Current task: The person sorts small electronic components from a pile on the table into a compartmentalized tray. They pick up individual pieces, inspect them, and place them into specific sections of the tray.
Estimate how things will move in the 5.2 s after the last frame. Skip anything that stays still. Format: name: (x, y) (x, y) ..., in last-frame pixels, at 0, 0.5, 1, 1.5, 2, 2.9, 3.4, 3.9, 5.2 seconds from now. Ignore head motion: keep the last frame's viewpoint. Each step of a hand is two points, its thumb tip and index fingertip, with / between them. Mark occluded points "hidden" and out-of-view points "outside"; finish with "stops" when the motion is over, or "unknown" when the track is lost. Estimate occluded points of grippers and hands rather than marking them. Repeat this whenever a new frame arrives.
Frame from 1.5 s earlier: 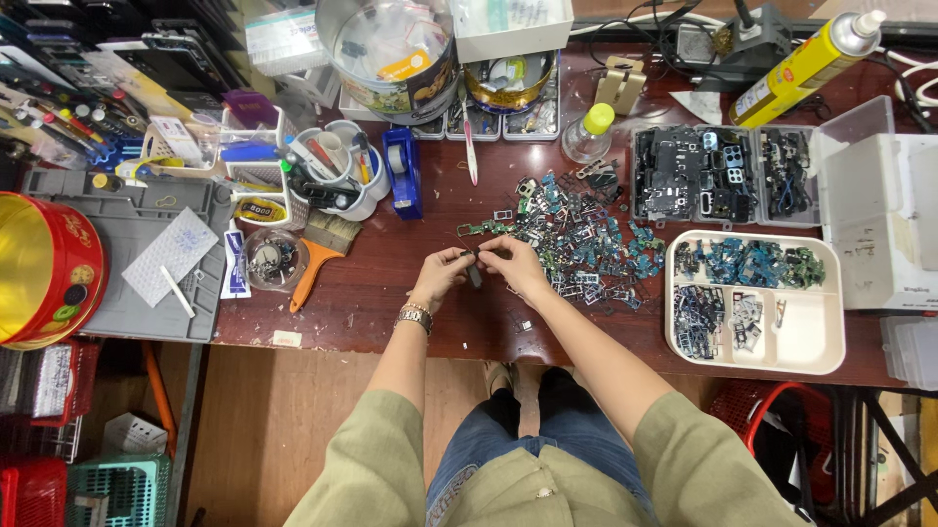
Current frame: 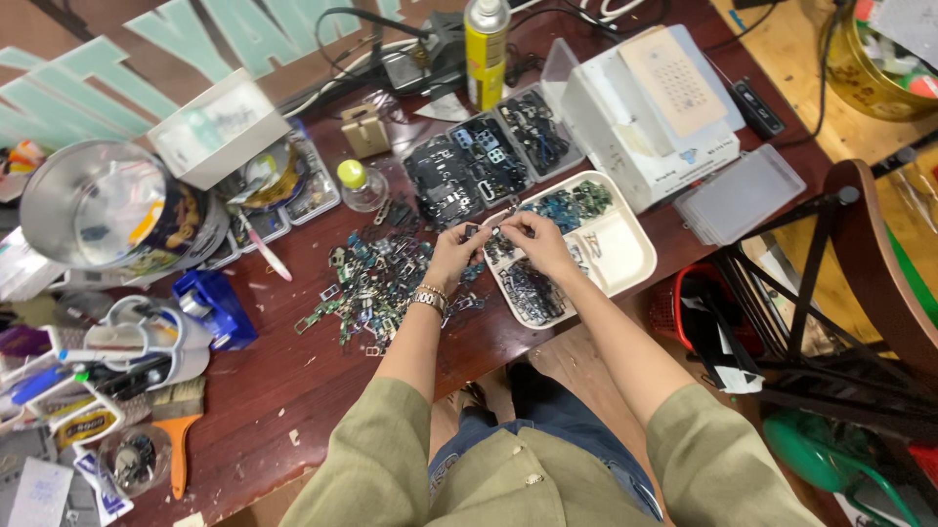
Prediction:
small dark flat component: (471, 234) (532, 247) (547, 223) (541, 162) hidden hidden hidden hidden hidden
black phone cover plate: (399, 217) (399, 217) (399, 217) (399, 217) (399, 217) (399, 217) (399, 217) (440, 186) hidden
left hand: (487, 232)/(488, 238) (531, 227)/(552, 226) (538, 214)/(538, 211) (527, 162)/(522, 156) (454, 172)/(473, 176) (423, 240)/(420, 245) (429, 208)/(425, 217) (436, 201)/(435, 206) (358, 276)/(356, 274)
right hand: (504, 231)/(504, 230) (597, 231)/(599, 230) (566, 222)/(574, 208) (548, 172)/(556, 155) (511, 168)/(510, 158) (453, 260)/(457, 252) (460, 238)/(461, 232) (449, 200)/(447, 196) (394, 249)/(386, 227)

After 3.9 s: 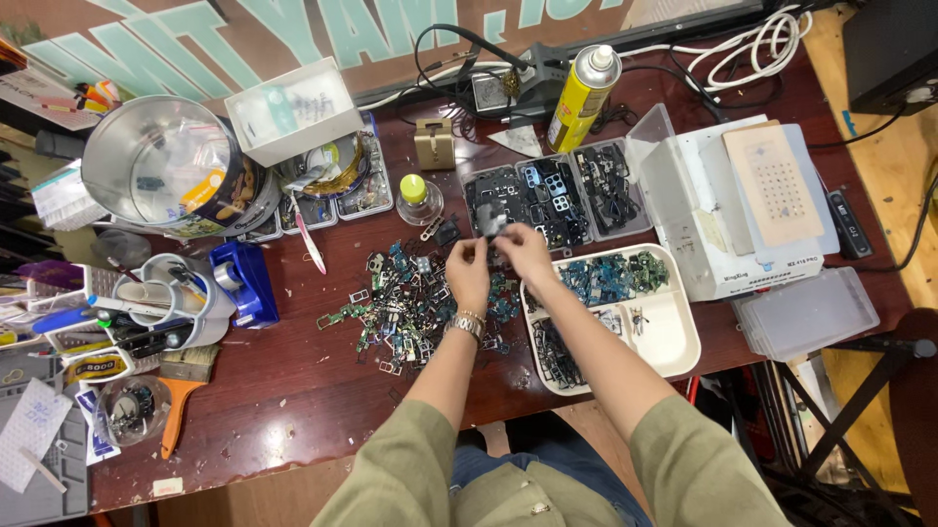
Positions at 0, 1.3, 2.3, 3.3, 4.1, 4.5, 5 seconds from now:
white rectangular camera frame: hidden hidden (431, 227) (517, 219) (535, 224) (541, 228) (544, 232)
left hand: (483, 241)/(481, 245) (385, 292)/(384, 288) (429, 242)/(418, 236) (511, 222)/(514, 230) (528, 229)/(529, 234) (533, 234)/(536, 238) (534, 239)/(538, 239)
right hand: (496, 241)/(496, 235) (428, 274)/(426, 250) (439, 261)/(445, 244) (585, 233)/(584, 228) (551, 225)/(550, 215) (548, 226)/(550, 208) (548, 225)/(546, 219)

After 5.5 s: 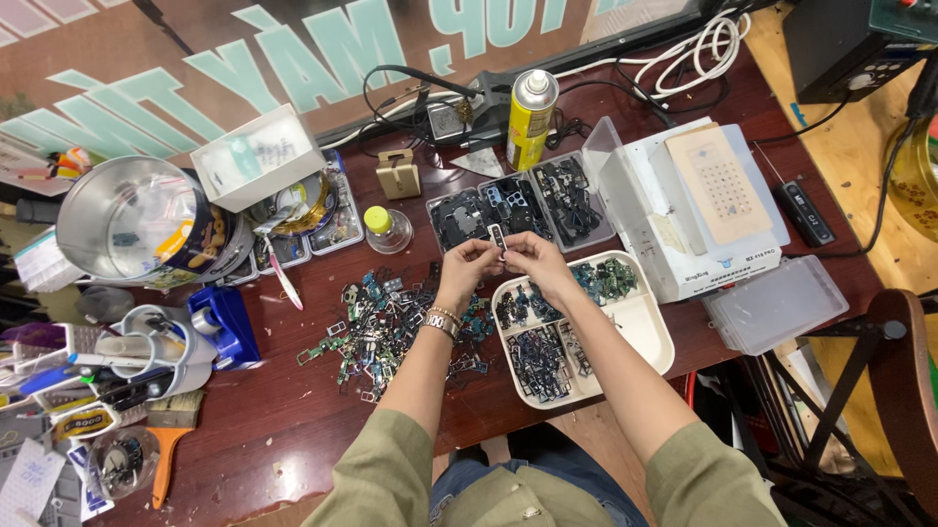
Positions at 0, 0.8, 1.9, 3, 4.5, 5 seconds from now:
white rectangular camera frame: (498, 240) (500, 227) (481, 258) (481, 281) (520, 250) (532, 223)
left hand: (495, 249)/(497, 249) (499, 228)/(498, 227) (479, 270)/(470, 257) (475, 279)/(480, 276) (517, 247)/(519, 245) (483, 249)/(486, 246)
right hand: (507, 254)/(504, 244) (511, 237)/(510, 226) (494, 256)/(485, 250) (496, 283)/(491, 260) (524, 255)/(523, 243) (536, 229)/(545, 218)

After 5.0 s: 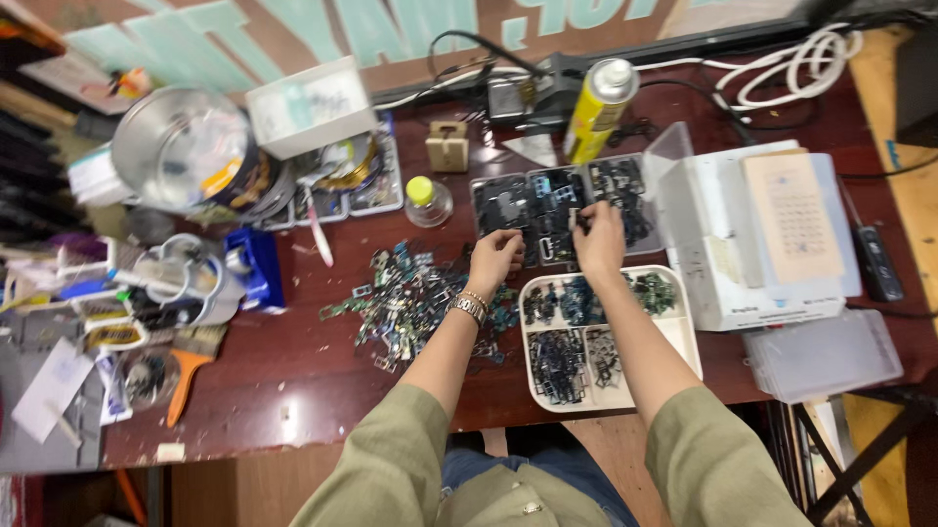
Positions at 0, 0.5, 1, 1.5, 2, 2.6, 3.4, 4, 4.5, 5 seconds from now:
small silver metal piece: hidden hidden hidden (411, 269) (538, 236) (546, 190) hidden hidden hidden hidden
narrow black bracket: hidden hidden hidden hidden hidden hidden hidden (377, 285) (421, 283) (415, 279)
left hand: (518, 237)/(522, 235) (360, 275)/(357, 273) (353, 270)/(350, 263) (401, 273)/(409, 270) (521, 245)/(531, 240) (523, 221)/(532, 220) (378, 289)/(368, 277) (363, 278)/(373, 269) (387, 269)/(368, 266) (400, 269)/(402, 267)
right hand: (578, 227)/(589, 217) (431, 281)/(434, 278) (419, 297)/(420, 293) (411, 273)/(411, 267) (543, 238)/(542, 232) (539, 190)/(546, 186) (424, 279)/(427, 282) (384, 293)/(385, 281) (423, 288)/(421, 283) (425, 281)/(425, 275)

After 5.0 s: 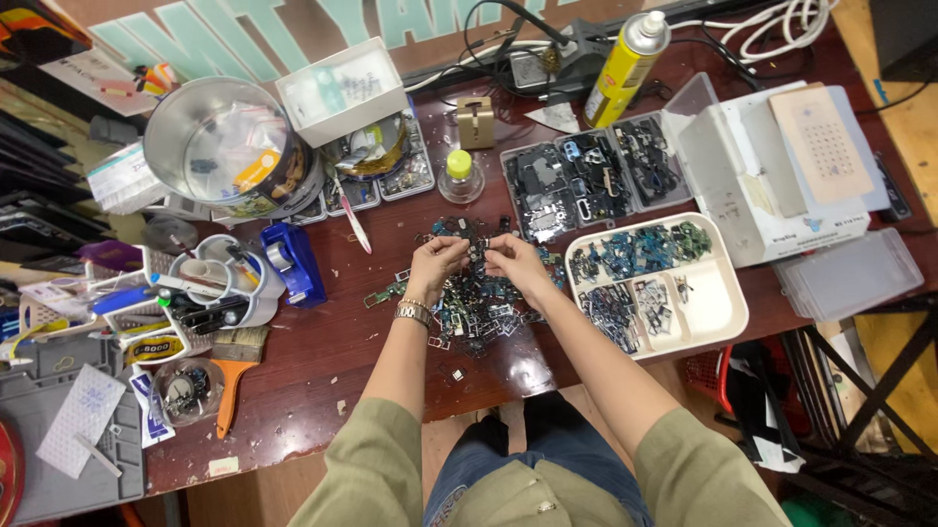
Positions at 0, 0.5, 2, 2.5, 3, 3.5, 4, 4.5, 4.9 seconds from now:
narrow black bracket: (478, 253) (538, 247) (688, 176) hidden hidden hidden hidden hidden hidden
small teal circuit board: hidden hidden hidden hidden hidden hidden hidden (436, 229) (449, 266)
left hand: (461, 244)/(461, 243) (531, 241)/(529, 243) (653, 194)/(648, 188) (614, 212)/(614, 207) (476, 246)/(479, 243) (430, 269)/(428, 266) (449, 249)/(439, 231) (447, 242)/(439, 241) (456, 266)/(457, 261)
right hand: (489, 254)/(488, 248) (542, 254)/(541, 248) (698, 181)/(698, 168) (658, 194)/(660, 185) (520, 247)/(518, 238) (478, 257)/(476, 243) (479, 243)/(481, 231) (496, 289)/(494, 267) (503, 284)/(504, 270)

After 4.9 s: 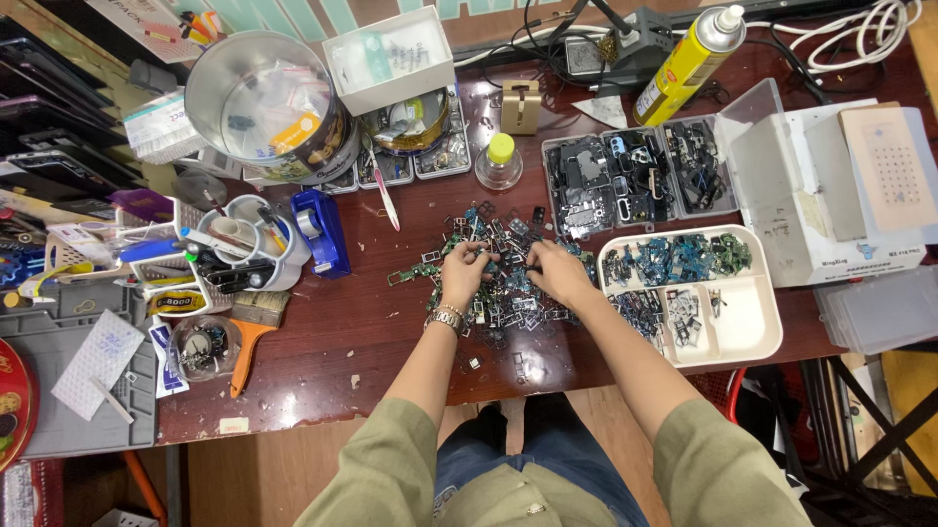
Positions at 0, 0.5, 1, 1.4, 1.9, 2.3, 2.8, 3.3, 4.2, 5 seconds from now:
small teal circuit board: (478, 252) (519, 252) (591, 265) (612, 281) (644, 263) (682, 234) hidden hidden hidden hidden
small blue-black circuit piece: hidden hidden hidden hidden hidden hidden hidden hidden (520, 240) (576, 239)
left hand: (485, 253)/(487, 248) (524, 251)/(522, 249) (602, 273)/(597, 272) (613, 270)/(621, 269) (646, 273)/(640, 250) (647, 256)/(648, 249) (503, 247)/(499, 244) (479, 261)/(469, 255) (516, 244)/(517, 242) (557, 241)/(559, 237)
right hand: (531, 278)/(535, 264) (545, 259)/(542, 257) (607, 279)/(606, 270) (643, 313)/(641, 300) (655, 273)/(656, 269) (682, 238)/(690, 230) (552, 245)/(551, 240) (499, 251)/(502, 241) (527, 241)/(524, 238) (595, 245)/(588, 242)

